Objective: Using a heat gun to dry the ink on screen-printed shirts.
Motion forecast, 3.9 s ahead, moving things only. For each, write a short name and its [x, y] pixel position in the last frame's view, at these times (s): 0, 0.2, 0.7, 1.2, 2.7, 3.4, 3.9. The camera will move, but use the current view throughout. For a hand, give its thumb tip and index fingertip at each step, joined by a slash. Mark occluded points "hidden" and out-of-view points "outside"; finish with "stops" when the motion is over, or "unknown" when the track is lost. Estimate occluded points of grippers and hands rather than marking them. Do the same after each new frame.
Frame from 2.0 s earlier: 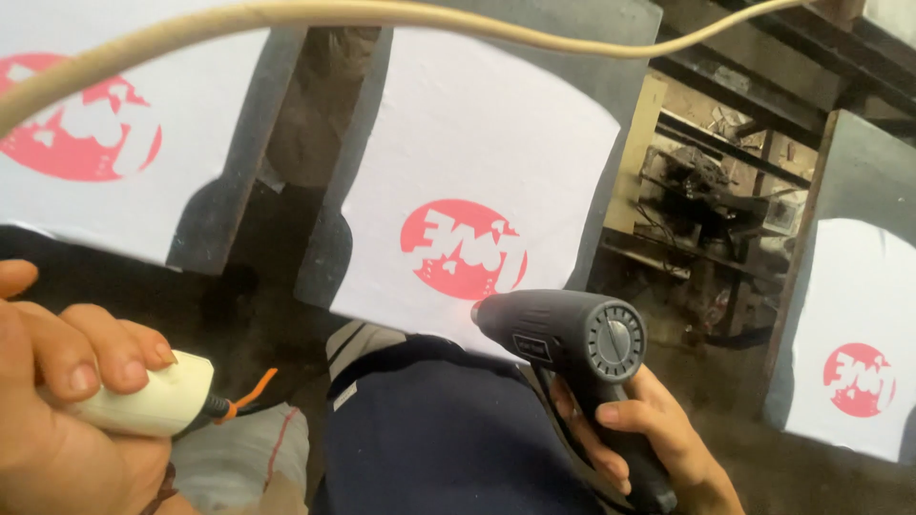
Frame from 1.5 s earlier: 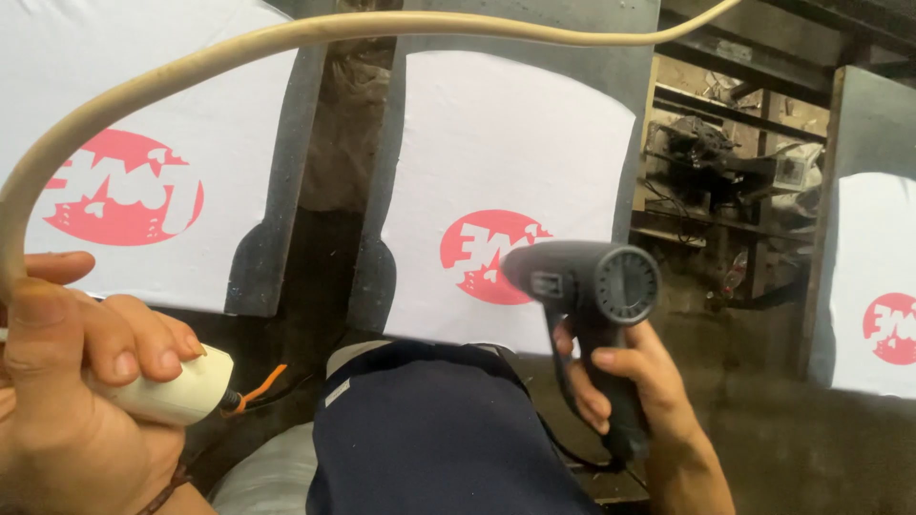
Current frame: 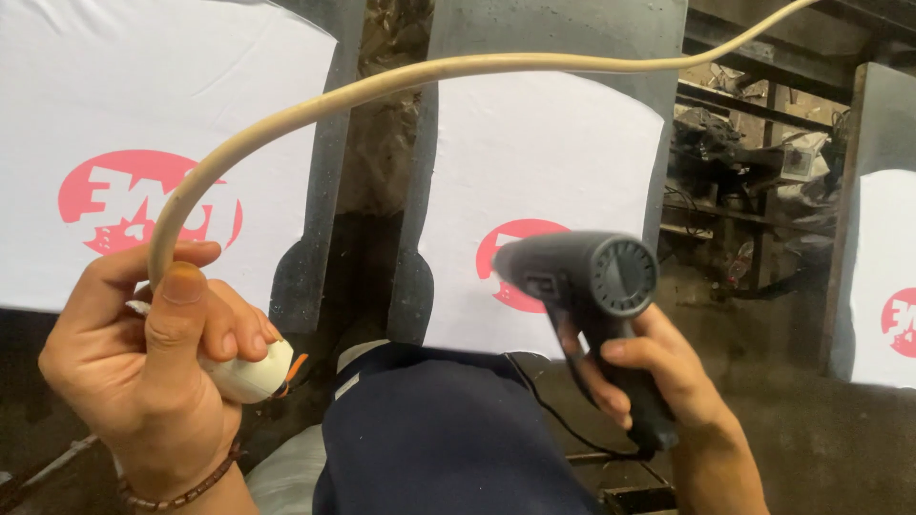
black heat gun: [588, 289] [596, 293] [599, 252] [602, 256] [654, 286] [676, 253] [690, 257]
beige extension cord with cream socket: [246, 369] [253, 365] [258, 341] [253, 344] [275, 319] [284, 326] [259, 347]
left hand: [184, 268]/[210, 265] [191, 262]/[217, 256] [196, 238]/[221, 234] [198, 232]/[224, 229] [224, 204]/[248, 206] [225, 202]/[248, 216] [200, 231]/[224, 241]
right hand: [603, 349]/[570, 335] [618, 347]/[586, 342] [607, 314]/[579, 300] [617, 305]/[592, 306] [671, 335]/[631, 295] [656, 303]/[649, 250] [682, 302]/[664, 260]

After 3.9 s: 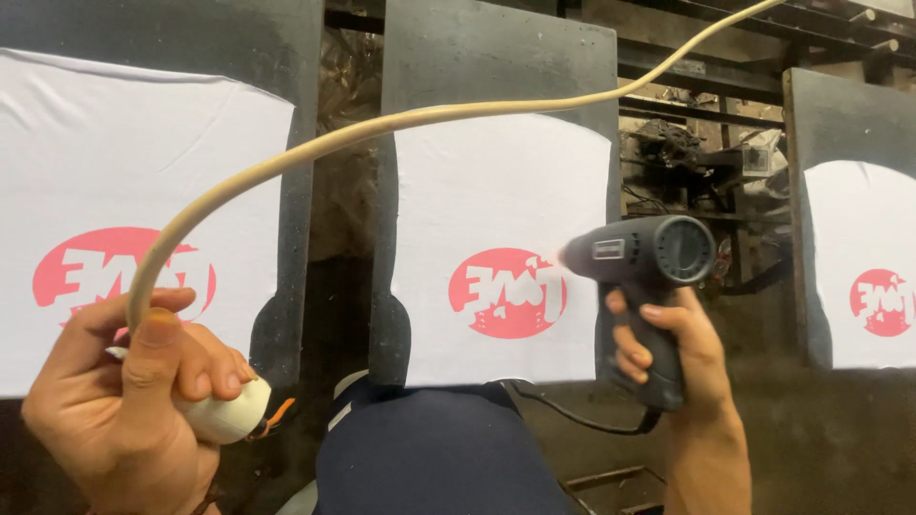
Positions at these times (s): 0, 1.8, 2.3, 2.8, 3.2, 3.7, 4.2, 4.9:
black heat gun: [644, 266] hidden hidden [226, 446] [53, 362] [0, 324] outside [33, 365]
beige extension cord with cream socket: [226, 409] outside outside outside outside outside outside outside
left hand: [159, 306]/[185, 311] outside outside outside outside outside outside outside

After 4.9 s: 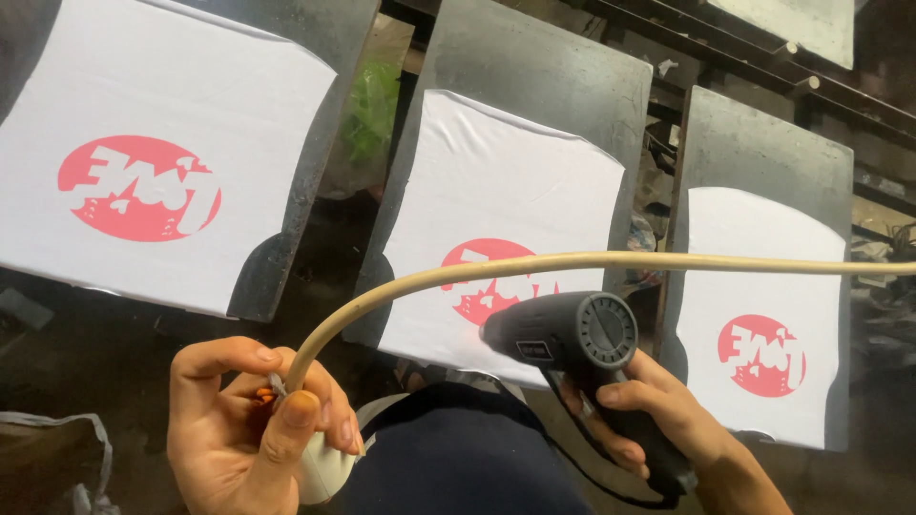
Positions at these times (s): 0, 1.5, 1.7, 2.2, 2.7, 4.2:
black heat gun: [572, 343] [632, 302] [604, 324] [581, 297] [638, 290] [625, 309]
beige extension cord with cream socket: [323, 461] [322, 423] stops
left hand: [307, 393]/[269, 368] [304, 354]/[257, 331] [299, 355]/[253, 330] [317, 354]/[271, 332] [305, 347]/[260, 327] [311, 357]/[263, 331]
right hand: [591, 387]/[572, 397] [630, 355]/[612, 338] [620, 368]/[594, 377] [587, 346]/[571, 341] [634, 340]/[620, 345] [641, 353]/[613, 358]

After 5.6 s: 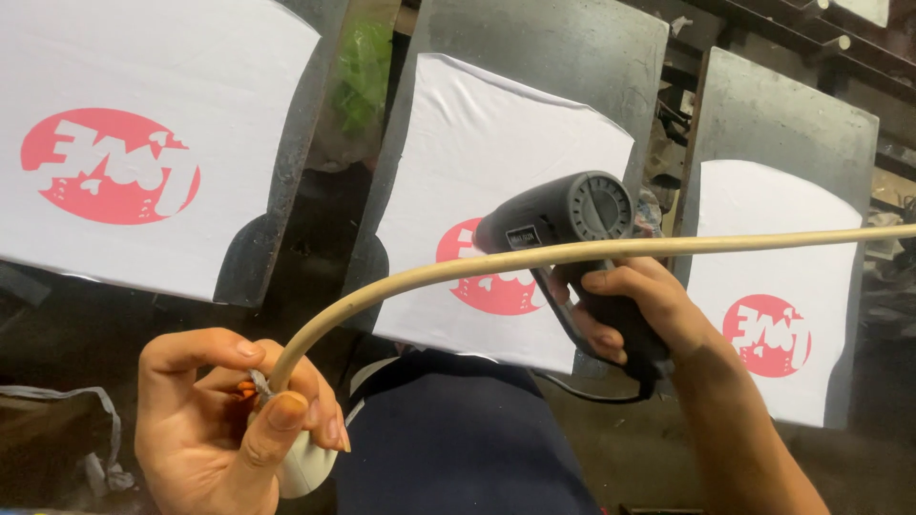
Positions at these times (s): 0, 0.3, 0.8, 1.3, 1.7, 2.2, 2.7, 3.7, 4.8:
black heat gun: [570, 229] [539, 217] [654, 247] [563, 209] [650, 251] [598, 249] [634, 249] [535, 234] [551, 237]
beige extension cord with cream socket: [305, 456] [317, 450] [295, 448] [291, 476] [293, 453] [290, 463] [313, 457] [302, 494] [300, 479]
left hand: [294, 395]/[244, 365] [307, 387]/[257, 358] [277, 389]/[228, 358] [270, 421]/[216, 390] [287, 393]/[238, 358] [277, 397]/[231, 366] [311, 386]/[263, 352] [306, 422]/[262, 386] [320, 402]/[276, 360]
right hand: [583, 275]/[560, 293] [557, 272]/[537, 290] [661, 275]/[634, 279] [585, 244]/[547, 247] [663, 297]/[637, 303] [613, 291]/[592, 295] [639, 295]/[612, 291] [555, 292]/[533, 295] [561, 287]/[540, 274]

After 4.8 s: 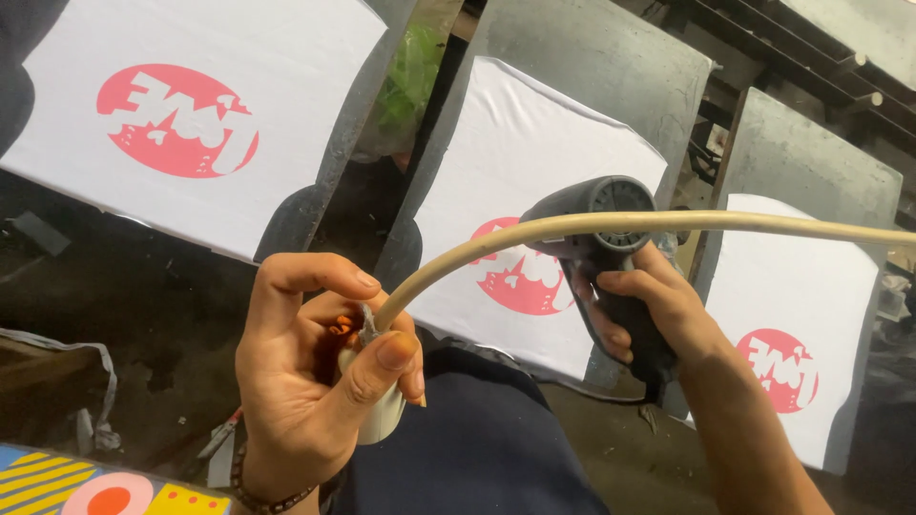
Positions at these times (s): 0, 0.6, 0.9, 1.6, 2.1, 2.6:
black heat gun: [595, 237] [578, 243] [567, 241] [582, 267] [688, 317] [477, 228]
beige extension cord with cream socket: [376, 405] [381, 402] [375, 404] [362, 403] [150, 383] outside
left hand: [402, 338]/[363, 296] [401, 335]/[363, 294] [395, 338]/[356, 300] [382, 334]/[343, 298] [200, 345]/[56, 241] [56, 379]/outside
right hand: [600, 285]/[579, 272] [583, 299]/[556, 271] [572, 291]/[553, 275] [602, 313]/[580, 301] [666, 434]/[605, 363] [563, 285]/[457, 264]

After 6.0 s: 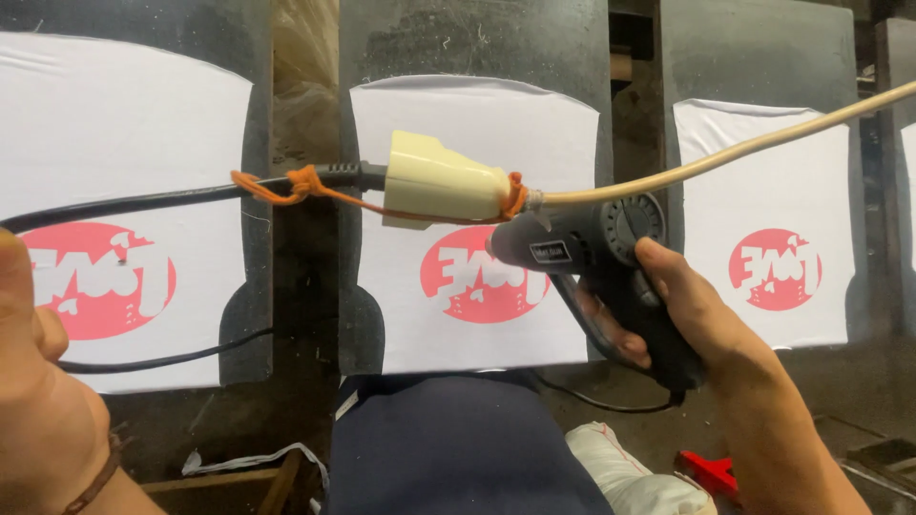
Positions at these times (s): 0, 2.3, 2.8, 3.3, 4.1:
black heat gun: [598, 250] [580, 248] [569, 222] [529, 236] [580, 256]
beige extension cord with cream socket: [441, 183] hidden [459, 227] [471, 257] [489, 256]
right hand: [635, 241]/[586, 318] [598, 243]/[592, 314] [568, 240]/[565, 293] [536, 251]/[574, 334] [593, 271]/[560, 325]

